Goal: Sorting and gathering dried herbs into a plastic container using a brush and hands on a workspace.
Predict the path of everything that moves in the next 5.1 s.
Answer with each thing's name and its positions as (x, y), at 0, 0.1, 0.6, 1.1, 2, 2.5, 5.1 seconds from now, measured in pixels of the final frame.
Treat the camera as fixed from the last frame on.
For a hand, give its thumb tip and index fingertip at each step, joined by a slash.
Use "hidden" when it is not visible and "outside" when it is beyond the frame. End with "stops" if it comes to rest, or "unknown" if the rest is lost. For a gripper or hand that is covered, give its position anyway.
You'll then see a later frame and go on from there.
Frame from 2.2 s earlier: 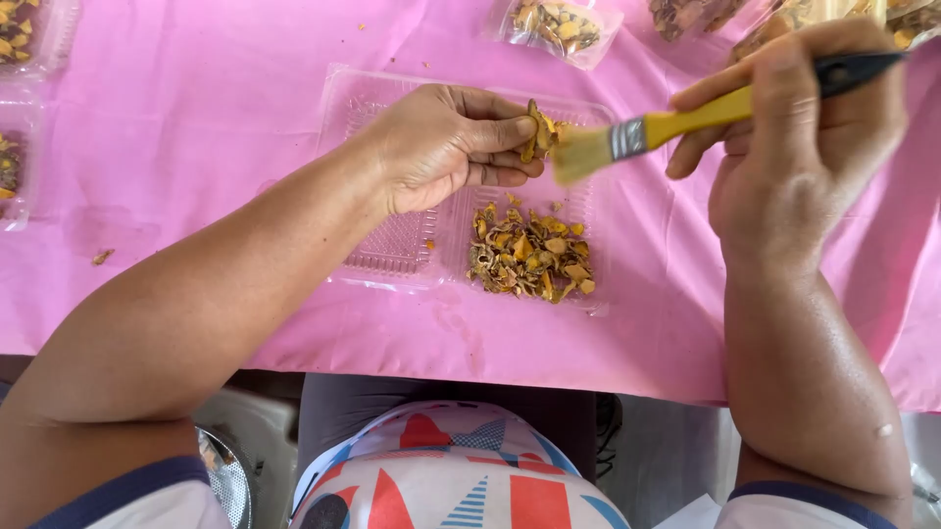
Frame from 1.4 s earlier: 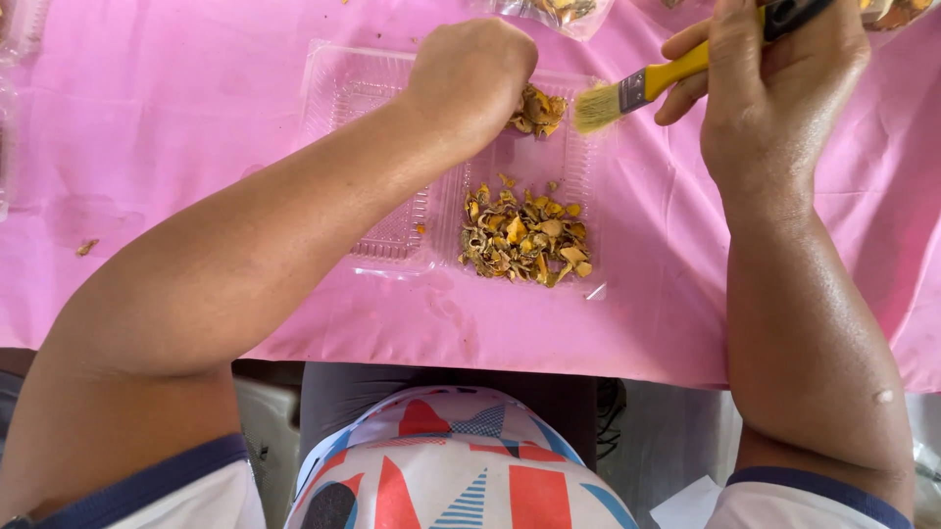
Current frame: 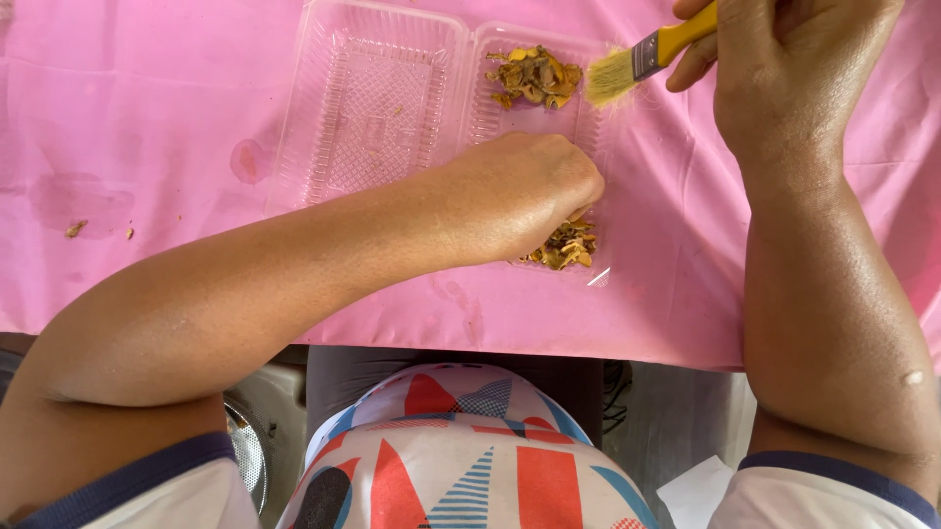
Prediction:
yellow-handled paintbrush: (703, 21) (712, 17) (785, 41) (767, 50) (702, 26) (669, 58) hidden
brownish dried herb slice: hidden hidden (534, 169) (540, 83) hidden hidden hidden
left hand: (520, 210)/(530, 219) (514, 193)/(531, 213) (527, 151)/(550, 158) (545, 75)/(542, 33) (561, 40)/(571, 58) (567, 199)/(522, 220) (463, 210)/(487, 224)
right hand: outside/(713, 15) outside/(717, 20) outside/(861, 13) outside/(841, 6) outside (703, 4)/(688, 54) unknown

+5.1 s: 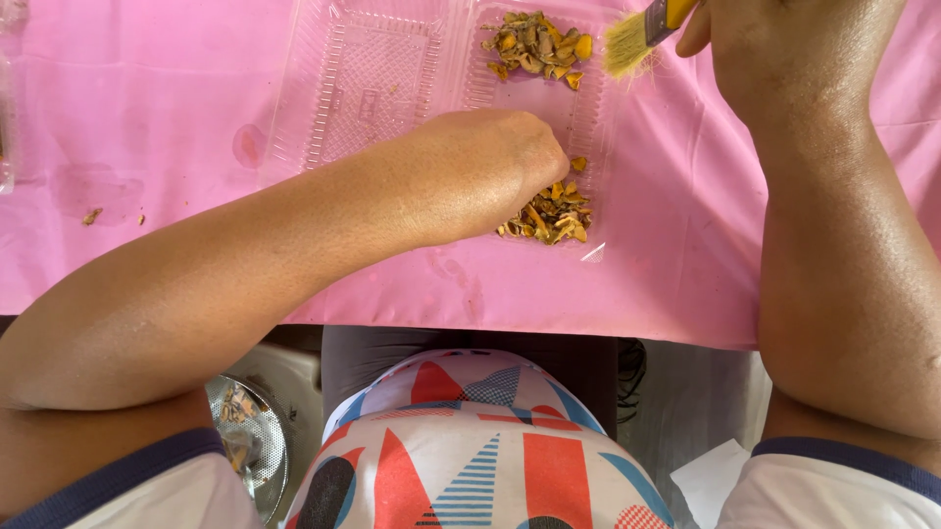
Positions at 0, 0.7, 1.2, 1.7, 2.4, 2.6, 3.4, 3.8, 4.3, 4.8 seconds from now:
yellow-handled paintbrush: hidden hidden outside (747, 10) (709, 13) (705, 6) outside outside outside (710, 1)
yellow dried herb slice: hidden hidden (518, 132) (522, 80) (529, 87) hidden hidden hidden hidden hidden
left hand: (465, 192)/(489, 205) (469, 177)/(502, 188) (511, 123)/(560, 73) (504, 80)/outside (521, 96)/outside (509, 90)/outside (542, 41)/(575, 32) (538, 51)/(558, 35) (540, 205)/(550, 205) (549, 233)/(560, 239)

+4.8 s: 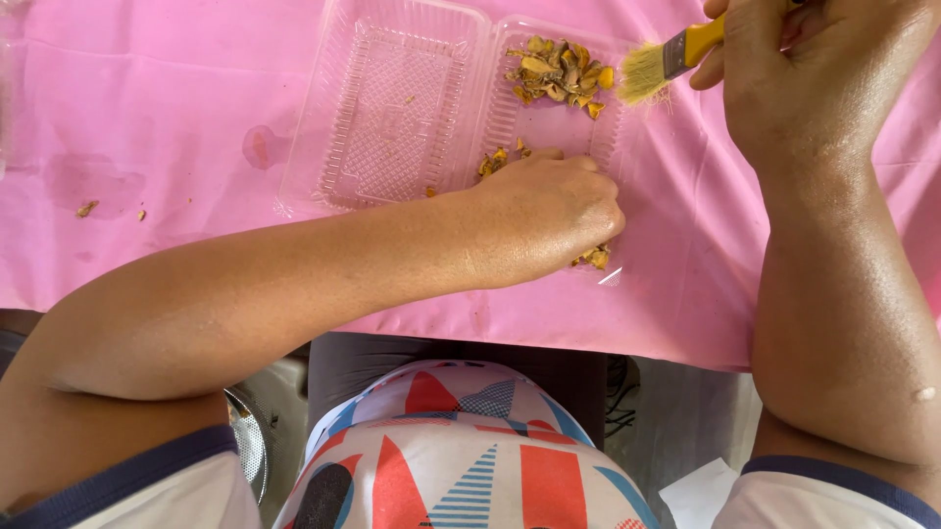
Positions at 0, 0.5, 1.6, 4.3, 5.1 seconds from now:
yellow-handled paintbrush: (718, 32) (715, 33) (743, 58) (647, 41) (741, 127)
left hand: (548, 243)/(559, 250) (549, 207)/(549, 216) (540, 147)/(546, 145) (468, 190)/(482, 208) (524, 139)/(539, 150)
right hand: outside/(723, 41) outside/(713, 77) outside/(729, 35) outside/(768, 71) (837, 121)/(810, 97)

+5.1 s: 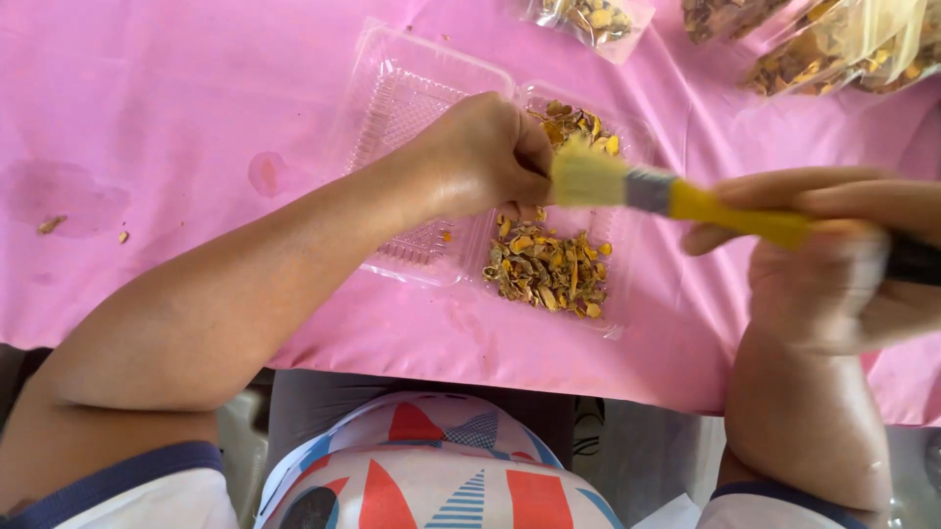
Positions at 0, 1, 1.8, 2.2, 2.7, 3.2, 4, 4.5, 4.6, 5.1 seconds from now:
yellow-handled paintbrush: (757, 222) (862, 108) (800, 149) (839, 122) (776, 111) (712, 126) (718, 129) (739, 131) (750, 129) (825, 156)
tan dried herb slice: hidden (573, 140) (562, 130) (547, 99) hidden hidden hidden hidden hidden hidden
left hand: (535, 194)/(550, 207) (580, 160)/(582, 147) (567, 145)/(568, 133) (497, 88)/(521, 105) (511, 145)/(518, 148) (522, 258)/(525, 275) (529, 277)/(531, 295) (538, 263)/(542, 285) (529, 266)/(539, 292) (559, 199)/(584, 203)
right hand: (845, 233)/(814, 205) outside/(937, 85) (923, 95)/(871, 101) outside/(913, 72) (853, 53)/(769, 126) (755, 99)/(712, 167) (768, 110)/(732, 175) (802, 76)/(739, 120) (815, 75)/(770, 98) outside/(888, 118)

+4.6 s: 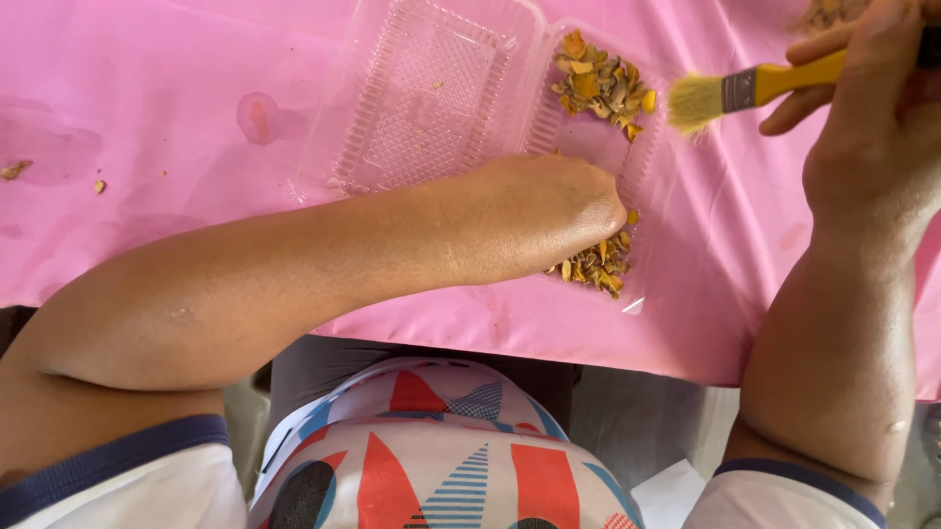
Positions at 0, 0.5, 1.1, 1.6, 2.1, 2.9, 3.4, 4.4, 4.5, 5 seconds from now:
yellow-handled paintbrush: (812, 73) (899, 106) (836, 136) (816, 139) outside outside (729, 112) (714, 127) stops
brownish dried herb slice: hidden (613, 153) (604, 123) (609, 108) (607, 107) hidden hidden hidden hidden hidden
left hand: (545, 226)/(555, 254) (584, 151)/(611, 157) (609, 109)/(618, 87) (611, 100)/(620, 84) (601, 103)/(613, 80) (560, 14)/outside (483, 204)/(501, 221) (546, 225)/(560, 238) (560, 241)/(562, 247) (557, 230)/(566, 238)
right hand: (906, 4)/(839, 36) outside outside outside/(908, 81) outside outside (751, 67)/(759, 73) (745, 71)/(717, 99) stops

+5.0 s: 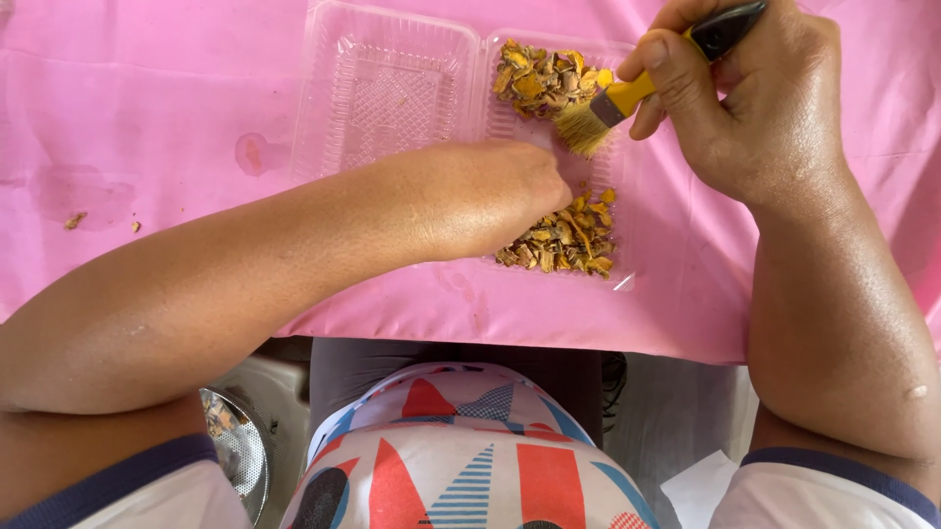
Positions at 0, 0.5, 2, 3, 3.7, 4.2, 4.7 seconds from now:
yellow-handled paintbrush: (641, 87) (645, 84) (839, 45) (820, 48) (872, 37) (791, 39) (863, 31)
pinch of dried herb bits: hidden hidden (558, 140) (557, 135) (555, 138) (553, 131) (556, 114)
left hand: (524, 214)/(530, 219) (514, 237)/(521, 232) (551, 138)/(559, 122) (551, 137)/(559, 116) (551, 154)/(559, 127) (546, 122)/(556, 97) (548, 115)/(554, 85)
right hand: (651, 25)/(641, 66) (649, 20)/(629, 73) outside outside outside outside outside

